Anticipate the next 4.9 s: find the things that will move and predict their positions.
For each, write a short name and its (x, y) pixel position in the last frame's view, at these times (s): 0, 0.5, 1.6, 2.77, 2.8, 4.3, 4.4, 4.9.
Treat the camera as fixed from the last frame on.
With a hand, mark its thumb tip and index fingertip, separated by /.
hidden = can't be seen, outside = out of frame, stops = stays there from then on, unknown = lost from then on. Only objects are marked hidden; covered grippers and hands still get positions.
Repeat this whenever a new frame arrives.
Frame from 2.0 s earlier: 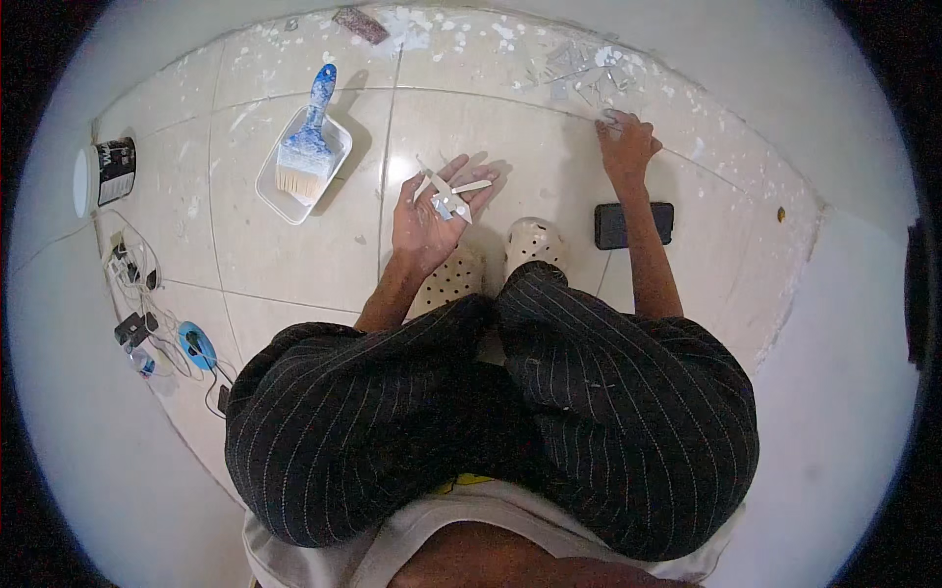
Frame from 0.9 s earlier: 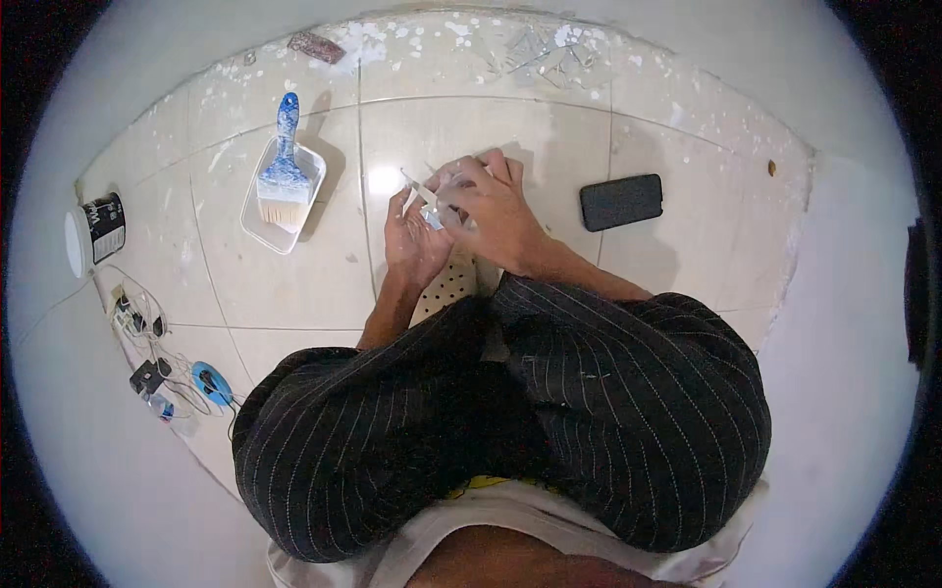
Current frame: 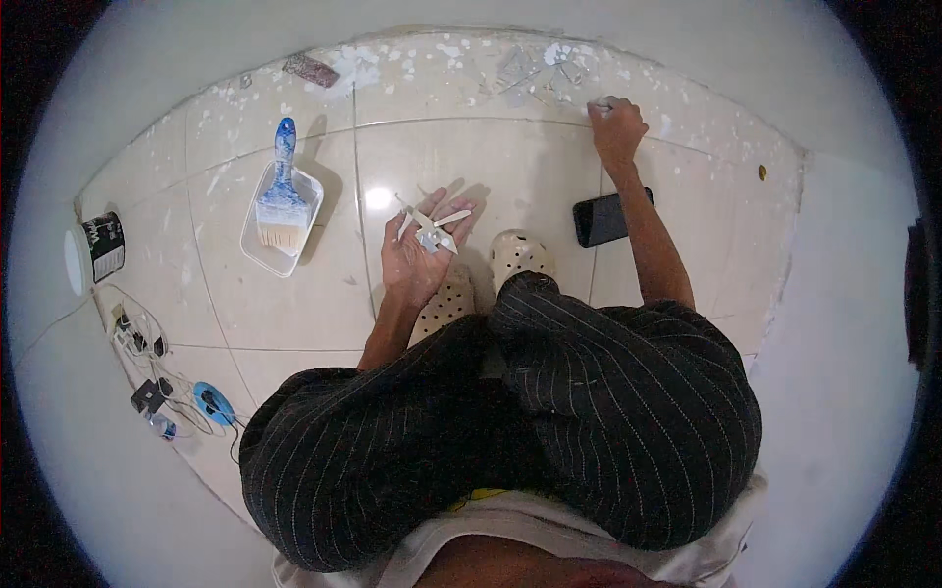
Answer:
triangular mirror shard: hidden hidden hidden hidden hidden (554, 134) (535, 141) (445, 223)
right hand: (588, 108)/(602, 104) (495, 174)/(503, 160) (583, 99)/(597, 86) (585, 121)/(593, 102) (584, 121)/(593, 102) (535, 141)/(540, 121) (514, 161)/(516, 138) (464, 214)/(465, 191)

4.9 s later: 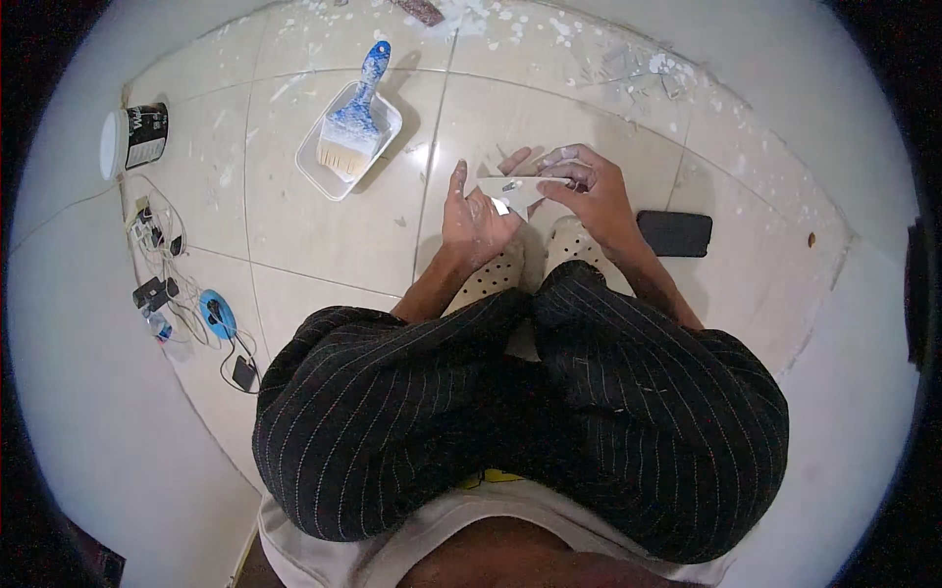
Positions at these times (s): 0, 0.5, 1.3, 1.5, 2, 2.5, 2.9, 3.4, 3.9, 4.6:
right hand: (543, 187)/(548, 165) (541, 194)/(551, 167) (587, 146)/(603, 131) (631, 122)/(642, 117) (629, 92)/(662, 79) (631, 96)/(645, 94) (645, 111)/(645, 113) (534, 193)/(535, 176) (581, 151)/(587, 143) (633, 129)/(624, 114)

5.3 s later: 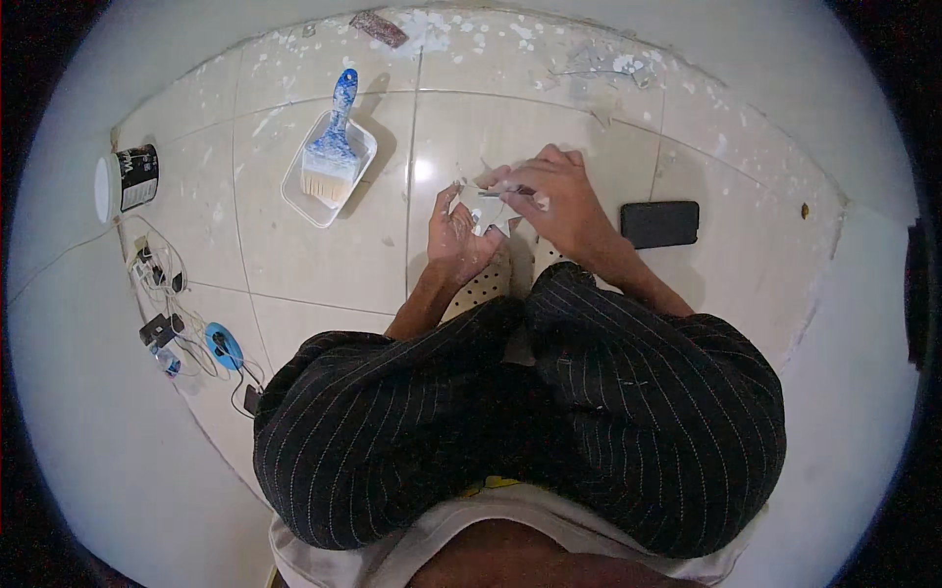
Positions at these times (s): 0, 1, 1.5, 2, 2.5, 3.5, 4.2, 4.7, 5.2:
right hand: (510, 200)/(504, 185) (599, 123)/(607, 104) (580, 128)/(588, 118) (504, 207)/(495, 182) (629, 119)/(636, 109) (614, 116)/(625, 107) (615, 113)/(624, 104) stops

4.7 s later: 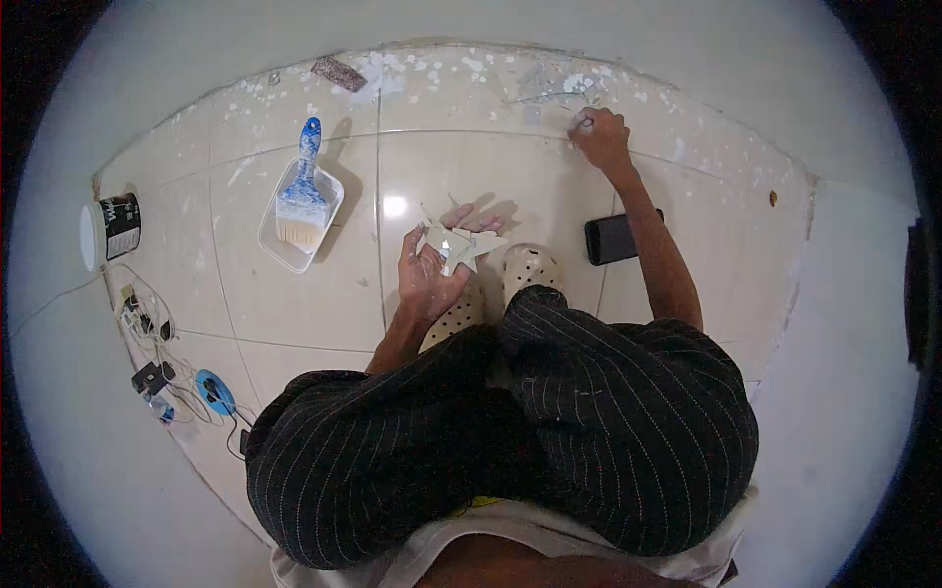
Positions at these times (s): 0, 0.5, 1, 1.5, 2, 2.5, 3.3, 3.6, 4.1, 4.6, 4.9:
right hand: (570, 135)/(578, 121) (572, 134)/(580, 119) (568, 137)/(579, 126) (538, 148)/(545, 136) (464, 255)/(459, 236) (503, 200)/(501, 179) (586, 132)/(588, 123) (584, 131)/(589, 123) (482, 242)/(481, 225) (492, 225)/(486, 211) (552, 137)/(555, 121)

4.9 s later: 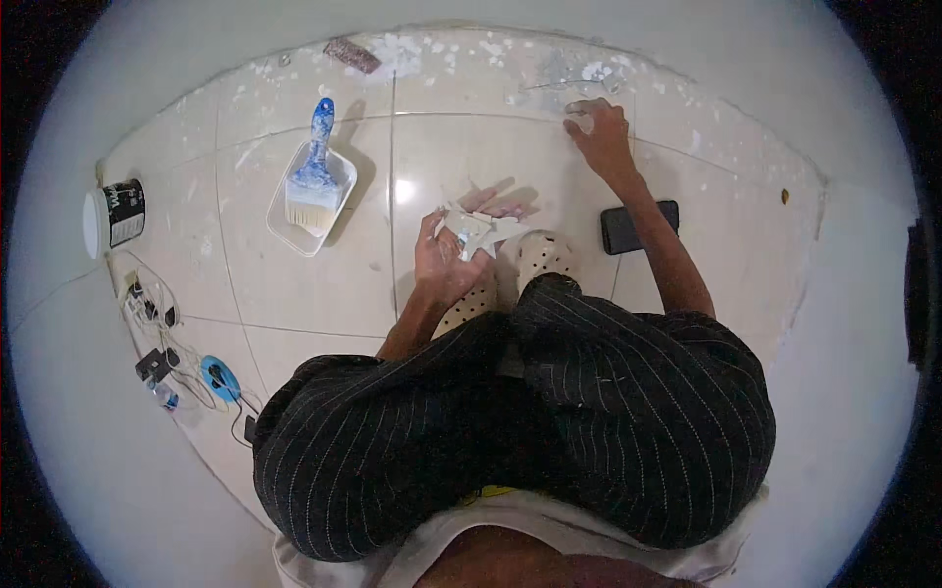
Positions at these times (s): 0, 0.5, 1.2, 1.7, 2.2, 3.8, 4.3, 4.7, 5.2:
long pointed paint-spotted mirror shard: (578, 79) (578, 79) (578, 79) (578, 79) (578, 79) (569, 121) (557, 131) (560, 121) (548, 129)
right hand: (567, 124)/(571, 108) (555, 112)/(564, 91) (494, 221)/(491, 201) (484, 233)/(481, 212) (584, 81)/(586, 61) (590, 122)/(582, 111) (567, 136)/(566, 107) (573, 134)/(570, 108) (567, 141)/(567, 107)

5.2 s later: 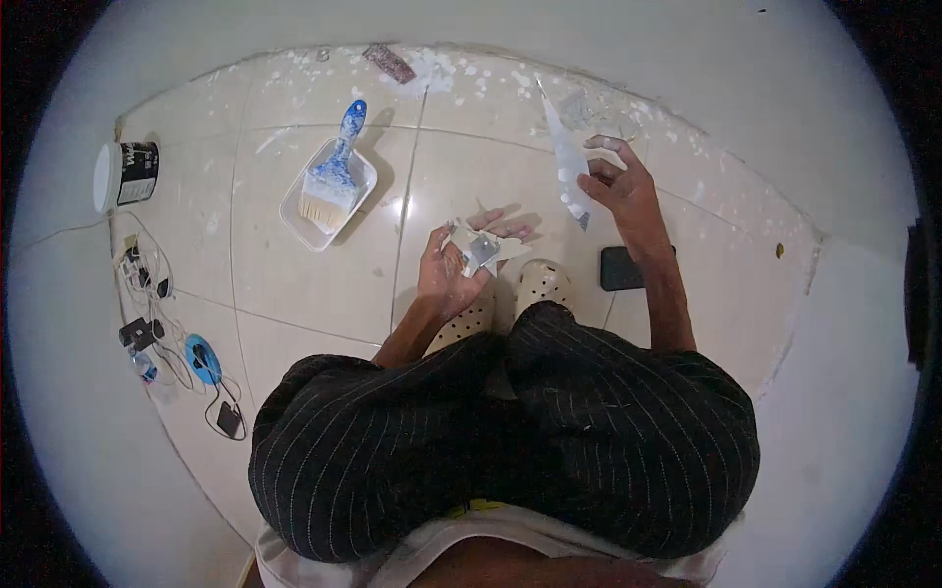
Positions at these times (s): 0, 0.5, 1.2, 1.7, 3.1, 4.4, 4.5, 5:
long pointed paint-spotted mirror shard: (567, 162) (495, 221) (482, 250) (480, 249) (474, 249) stops
left hand: (453, 216)/(506, 208) (421, 211)/(493, 210) (458, 214)/(504, 204) (458, 218)/(499, 206) (451, 217)/(490, 205) (485, 240)/(488, 204) (485, 240)/(488, 203) (477, 235)/(485, 203)
right hand: (583, 175)/(587, 143) (524, 230)/(528, 190) (507, 250)/(510, 226) (545, 200)/(550, 189) (532, 173)/(538, 161) (553, 152)/(559, 148) (557, 137)/(564, 131) (556, 137)/(560, 122)

